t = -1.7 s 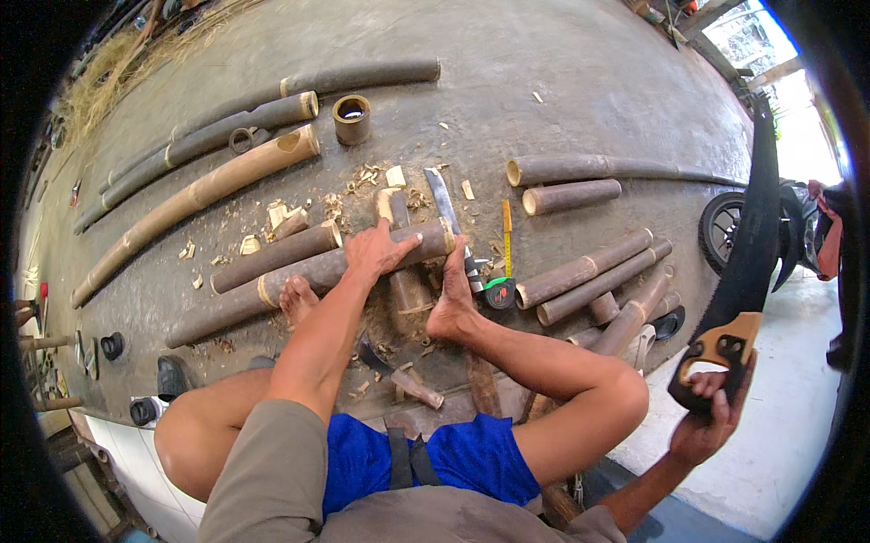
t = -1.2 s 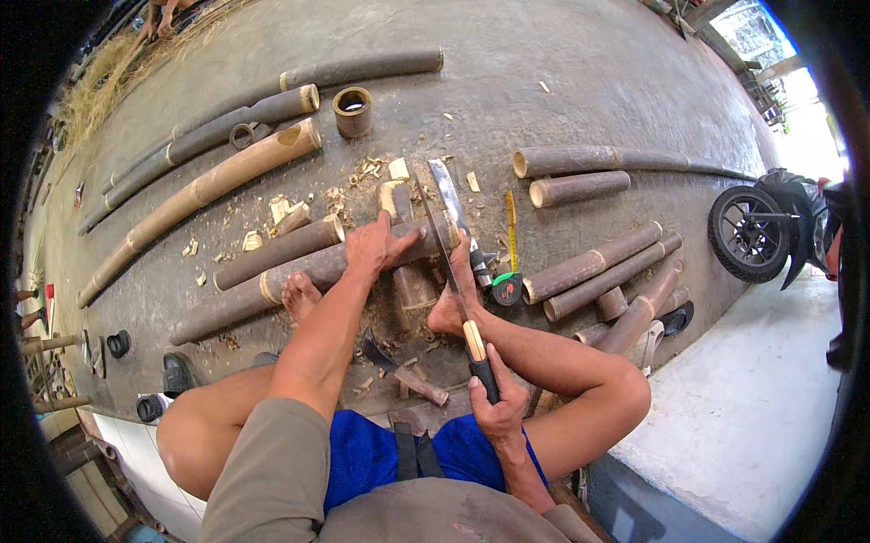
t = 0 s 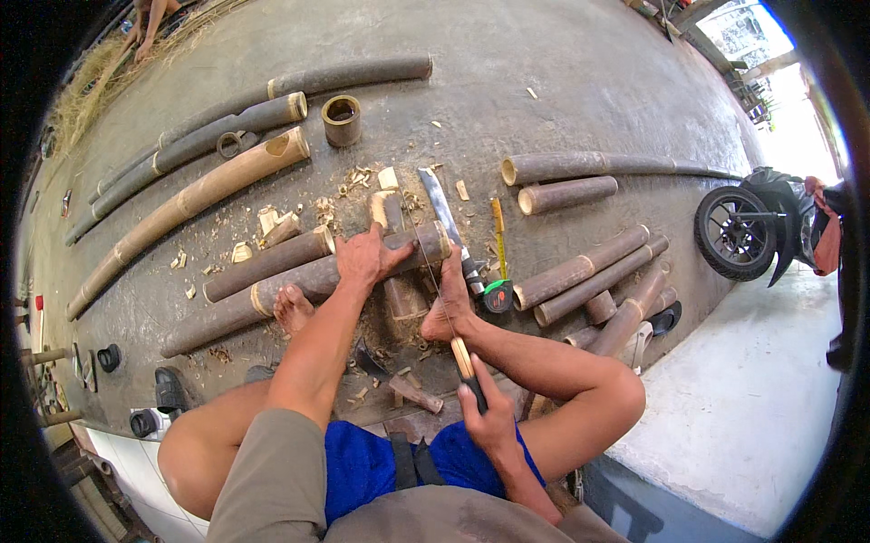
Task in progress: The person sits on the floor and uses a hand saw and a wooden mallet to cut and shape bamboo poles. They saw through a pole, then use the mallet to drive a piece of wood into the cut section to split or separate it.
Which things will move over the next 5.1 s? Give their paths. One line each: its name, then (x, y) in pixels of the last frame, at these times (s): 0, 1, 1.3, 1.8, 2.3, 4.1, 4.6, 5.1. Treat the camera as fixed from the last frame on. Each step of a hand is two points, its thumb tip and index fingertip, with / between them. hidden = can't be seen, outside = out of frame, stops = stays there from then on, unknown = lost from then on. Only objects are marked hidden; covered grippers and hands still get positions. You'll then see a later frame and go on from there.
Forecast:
hand saw: (447, 312) (442, 305) (420, 244) (429, 265) (435, 289) (445, 315) (449, 317) (439, 288)
left hand: (411, 248)/(376, 236) (398, 276)/(384, 235) stops
right hand: (459, 375)/(471, 341) (457, 377)/(469, 345) (443, 330)/(454, 301) (447, 344)/(458, 313) (457, 365)/(467, 331) (460, 385)/(473, 352) (465, 384)/(473, 352) (457, 368)/(469, 338)

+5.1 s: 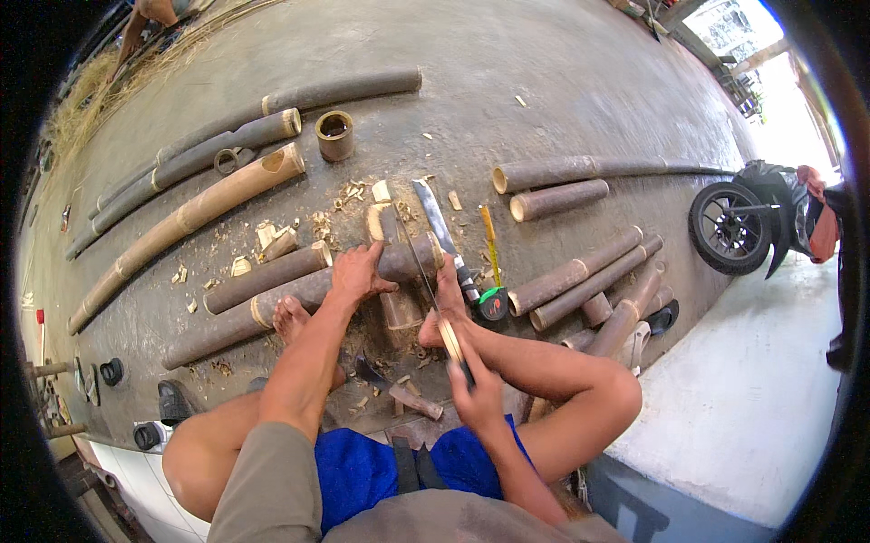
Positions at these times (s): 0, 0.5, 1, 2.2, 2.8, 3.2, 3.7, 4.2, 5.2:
hand saw: (434, 296) (415, 257) (413, 251) (430, 294) (425, 280) (456, 280) (665, 302) (572, 288) (558, 289)
notched bamboo pole: (310, 291) (308, 291) (306, 292) (309, 290) (308, 290) (307, 292) (294, 323) (282, 316) (282, 325)
left hand: (393, 288)/(380, 247) (393, 289)/(379, 249) (392, 289)/(377, 250) (393, 289)/(378, 248) (391, 289)/(377, 249) (392, 287)/(377, 243) (376, 324)/(367, 277) (360, 321)/(351, 275) (377, 318)/(366, 274)
right hand: (454, 374)/(464, 344) (442, 340)/(450, 311) (437, 329)/(445, 302) (451, 370)/(460, 340) (443, 347)/(451, 321) (510, 388)/(514, 353) (701, 347)/(706, 323) (587, 368)/(593, 359) (551, 400)/(553, 394)

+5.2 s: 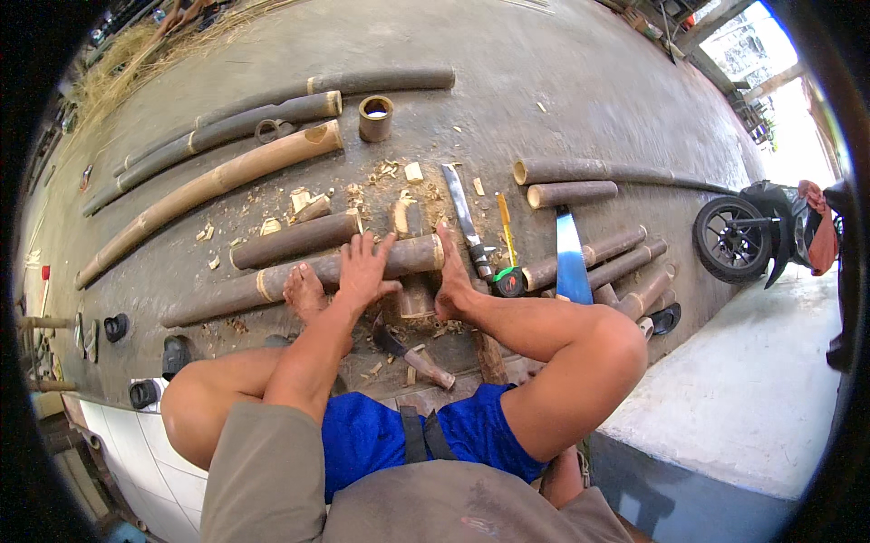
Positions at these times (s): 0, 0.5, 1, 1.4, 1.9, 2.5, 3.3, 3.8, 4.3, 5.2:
wooden-handled chisel: (416, 360) (418, 356) (372, 167) (340, 86) (355, 92) (492, 213) (498, 246) (495, 241) (491, 241) (483, 246)
wooden club mallet: (491, 358) (491, 358) (491, 358) (491, 358) (491, 358) (666, 348) (622, 307) (620, 268) (633, 268) (689, 277)
left hand: (398, 287)/(394, 243) (425, 372)/(434, 348) (383, 184)/(373, 184) (346, 78)/(343, 85) (367, 84)/(355, 90) (494, 227)/(488, 202) (508, 260)/(496, 245) (502, 257)/(491, 242) (496, 253)/(486, 243) (485, 256)/(476, 247)
right hand: (556, 387)/(558, 383) (546, 391)/(545, 389) (479, 305)/(476, 304) (432, 262)/(432, 268) (434, 273)/(431, 281) (646, 368)/(648, 368) (615, 343)/(597, 344) (577, 314)/(579, 307) (617, 278)/(616, 289) (644, 272)/(644, 280)

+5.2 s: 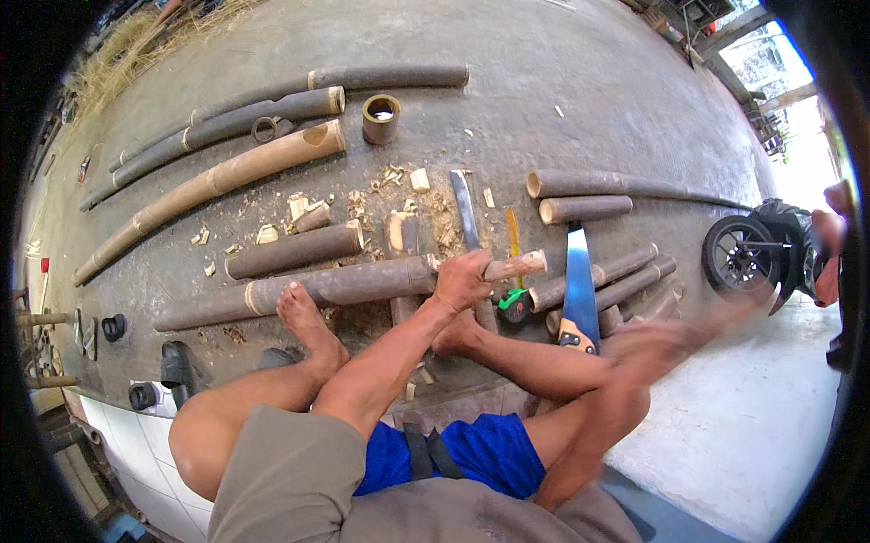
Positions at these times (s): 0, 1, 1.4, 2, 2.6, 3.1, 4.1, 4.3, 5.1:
wooden-handled chisel: (491, 269) (498, 268) (493, 272) (487, 277) (476, 281) (309, 153) (309, 207) (322, 260) (338, 264)
wooden club mallet: (700, 326) (747, 327) (621, 287) (737, 325) (537, 310) (569, 312) (519, 281) (496, 296) (472, 308)
left hand: (492, 277)/(483, 267) (506, 277)/(495, 268) (494, 291)/(486, 277) (488, 284)/(481, 273) (481, 287)/(470, 276) (331, 137)/(332, 148) (328, 182)/(327, 197) (337, 237)/(338, 251) (351, 246)/(352, 257)
right hand: (657, 319)/(655, 325) (699, 351)/(691, 351) (603, 340)/(612, 339) (671, 338)/(666, 341) (532, 347)/(548, 328) (544, 363)/(552, 352) (495, 352)/(505, 331) (479, 360)/(489, 339) (465, 368)/(480, 337)

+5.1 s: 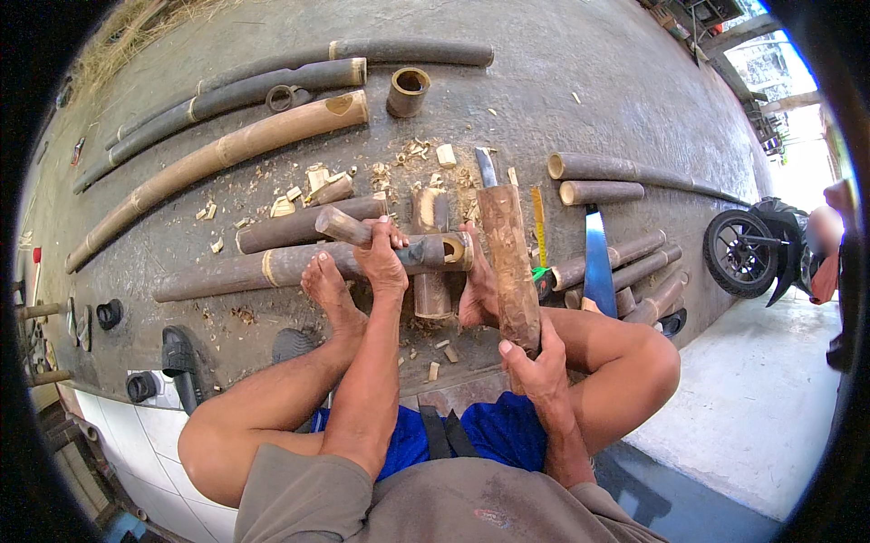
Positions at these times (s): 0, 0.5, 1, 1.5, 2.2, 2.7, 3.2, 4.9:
wooden club mallet: (513, 282) (374, 86) (84, 113) (79, 108) (342, 222) (335, 206) (311, 192) (401, 221)
left hand: (382, 218)/(383, 229) (392, 226)/(390, 224) (397, 223)/(391, 214) (401, 228)/(386, 215) (404, 231)/(388, 217) (410, 222)/(392, 211) (409, 224)/(393, 211) (449, 234)/(433, 220)
right hand: (506, 343)/(518, 312) (416, 261)/(455, 136) (192, 239)/(201, 104) (189, 234)/(184, 109) (383, 262)/(394, 207) (376, 242)/(383, 191) (370, 239)/(363, 183) (425, 273)/(424, 206)

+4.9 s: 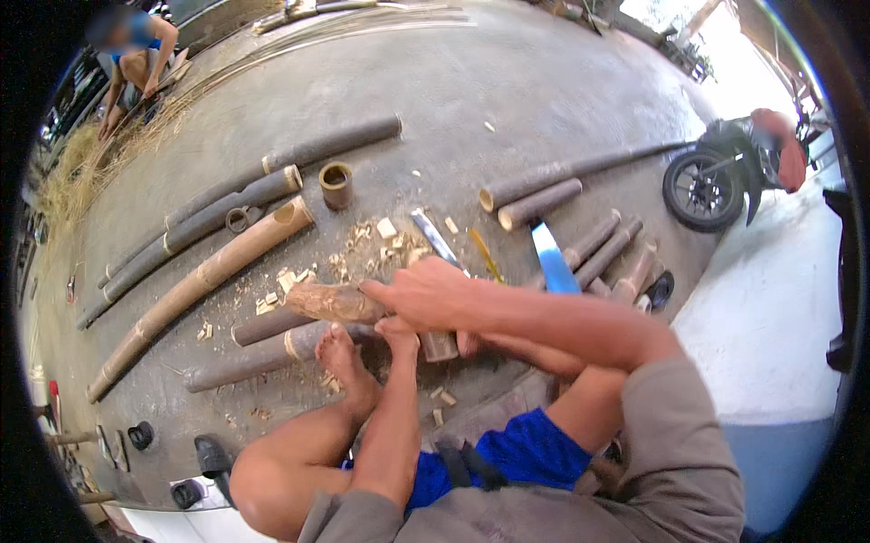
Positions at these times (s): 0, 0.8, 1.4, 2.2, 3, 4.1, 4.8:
notched bamboo pole: (310, 341) (319, 336) (332, 341) stops
wooden-handled chisel: hidden (384, 324) (385, 281) (296, 171) (367, 316) hidden (378, 340)
wooden club mallet: (343, 303) (572, 323) (564, 287) (540, 281) (493, 304) (200, 323) (303, 328)
left hand: (408, 296)/(392, 288) (373, 330)/(384, 294) (385, 290)/(369, 282) (305, 154)/(303, 163) (378, 297)/(379, 308) (395, 314)/(378, 304) (397, 316)/(375, 308)
right hand: (373, 337)/(358, 285) (579, 365)/(573, 354) (577, 332)/(565, 331) (557, 319)/(548, 328) (508, 368)/(509, 341) (320, 368)/(326, 308) (360, 351)/(363, 311)

